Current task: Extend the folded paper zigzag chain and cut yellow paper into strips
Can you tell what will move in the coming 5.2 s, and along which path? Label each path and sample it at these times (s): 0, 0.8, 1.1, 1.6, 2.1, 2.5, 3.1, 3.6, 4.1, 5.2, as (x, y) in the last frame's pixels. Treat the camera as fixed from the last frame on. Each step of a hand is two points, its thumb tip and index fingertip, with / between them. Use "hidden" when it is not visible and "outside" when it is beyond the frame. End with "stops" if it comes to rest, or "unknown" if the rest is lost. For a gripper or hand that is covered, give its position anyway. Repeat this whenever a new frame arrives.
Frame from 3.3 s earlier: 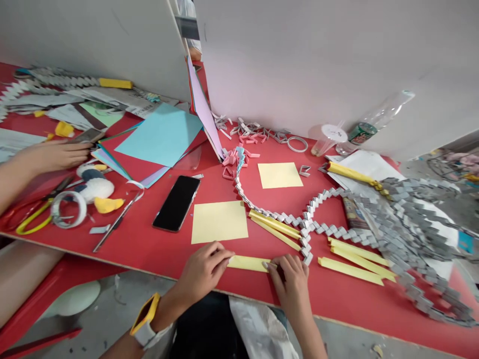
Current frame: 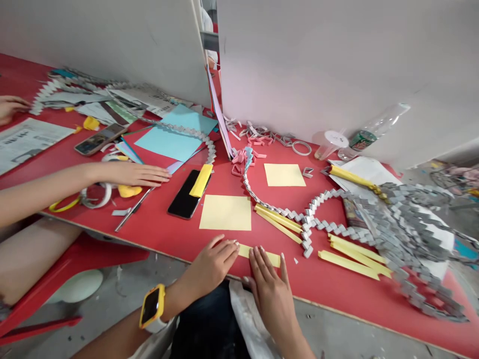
folded yellow paper strip: (253, 254) (254, 254) (254, 254) (254, 252) (253, 245) (255, 247) (256, 246) (257, 246) (256, 247) (279, 225)
yellow paper piece: (226, 212) (226, 212) (226, 212) (226, 212) (226, 212) (226, 212) (226, 212) (226, 212) (226, 212) (224, 251)
left hand: (230, 257)/(244, 251) (235, 257)/(244, 251) (234, 257)/(243, 251) (232, 253)/(240, 248) (236, 244)/(239, 244) (235, 247)/(249, 244) (247, 244)/(251, 242) (248, 237)/(243, 235) (239, 233)/(235, 234) (203, 267)/(222, 256)
right hand: (249, 274)/(249, 253) (267, 280)/(266, 258) (269, 281)/(267, 259) (275, 267)/(266, 258) (275, 253)/(268, 249) (273, 252)/(269, 252) (270, 248)/(263, 246) (270, 242)/(273, 248) (282, 245)/(286, 244) (266, 265)/(282, 229)

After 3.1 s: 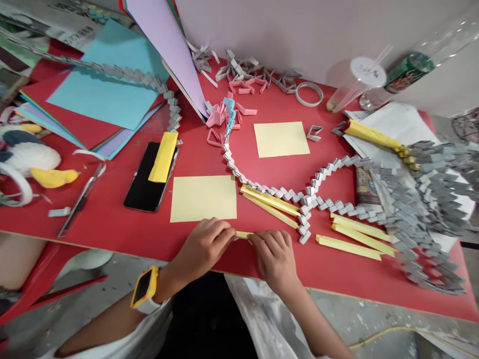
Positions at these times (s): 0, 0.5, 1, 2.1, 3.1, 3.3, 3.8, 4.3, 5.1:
folded yellow paper strip: (242, 235) (244, 235) (244, 235) (272, 210) (277, 214) stops
yellow paper piece: (204, 198) (204, 198) (204, 198) (204, 245) (233, 240) (234, 241) (235, 241) (230, 240) (236, 242)
left hand: (230, 238)/(235, 235) (232, 229)/(226, 226) (220, 224)/(216, 225) (176, 271)/(199, 256) (211, 234)/(208, 221) (211, 229)/(206, 218) (208, 222)/(201, 215) (205, 220)/(203, 211) (218, 253)/(229, 248)
right hand: (258, 242)/(250, 238) (260, 232)/(263, 236) (274, 235)/(279, 232) (254, 258)/(274, 219) (259, 244)/(261, 253) (261, 243)/(261, 252) (262, 240)/(262, 252) (244, 250)/(242, 231) (249, 256)/(244, 250)

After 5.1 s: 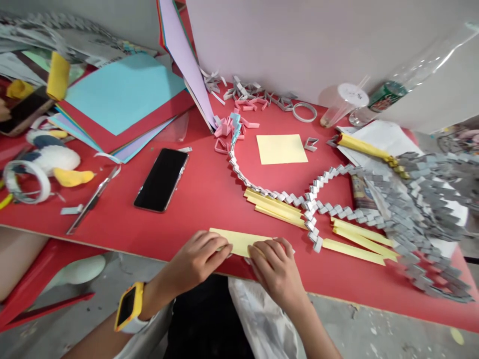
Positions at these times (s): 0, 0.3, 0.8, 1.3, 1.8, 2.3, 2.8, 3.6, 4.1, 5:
yellow paper piece: (241, 243) (241, 239) (239, 238) (244, 235) (242, 236) (243, 229) (245, 228) (242, 232) (244, 230) (242, 226)
left hand: (224, 252)/(234, 248) (221, 236)/(225, 231) (218, 232)/(218, 234) (219, 232)/(224, 223) (227, 243)/(230, 236) (228, 226)/(228, 226) (233, 220)/(227, 222) (223, 226)/(226, 227) (230, 221)/(224, 224) (220, 213)/(216, 209)
right hand: (255, 256)/(249, 250) (261, 242)/(259, 243) (264, 237)/(263, 241) (229, 262)/(230, 237) (258, 247)/(253, 238) (260, 233)/(256, 235) (263, 231)/(260, 232) (262, 243)/(258, 242) (265, 233)/(263, 239) (258, 254)/(265, 229)

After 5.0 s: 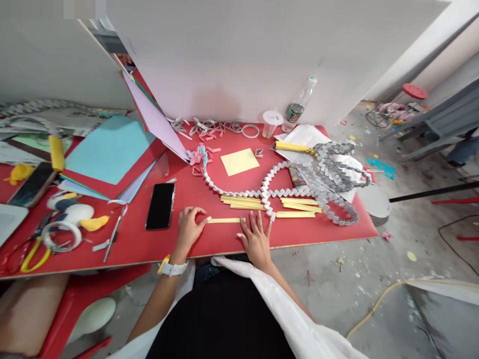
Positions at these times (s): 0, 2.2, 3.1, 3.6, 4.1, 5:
yellow paper piece: (225, 220) (239, 210) (234, 211) (239, 215) (237, 211) (239, 197)
left hand: (208, 217)/(205, 215) (234, 213)/(232, 206) (238, 223)/(233, 212) (237, 221)/(237, 217) (235, 215)/(234, 208) (236, 203)/(234, 196)

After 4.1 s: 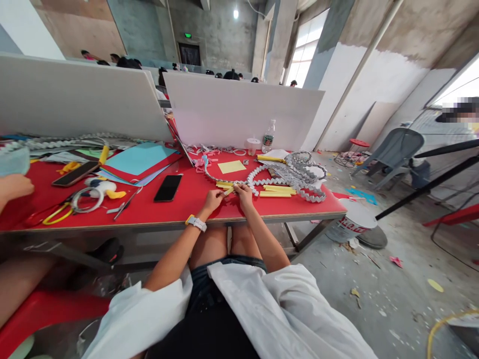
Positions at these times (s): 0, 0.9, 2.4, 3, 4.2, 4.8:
yellow paper piece: (229, 190) (230, 177) (233, 178) (233, 178) (235, 178) (237, 178)
left hand: (227, 192)/(227, 190) (228, 177)/(227, 176) (228, 183)/(226, 184) (226, 180)/(226, 180) (225, 179)/(226, 183) (207, 165)/(204, 172)

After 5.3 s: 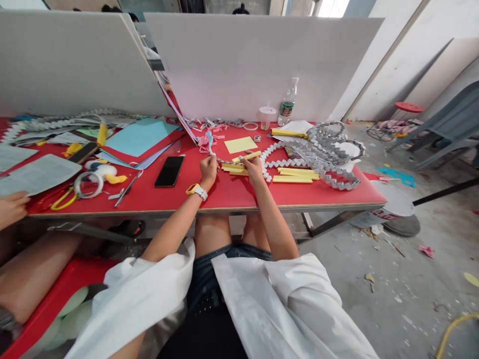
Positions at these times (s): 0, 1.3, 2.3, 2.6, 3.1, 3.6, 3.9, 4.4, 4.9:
left hand: (213, 154)/(214, 166) (189, 139)/(190, 151) unknown

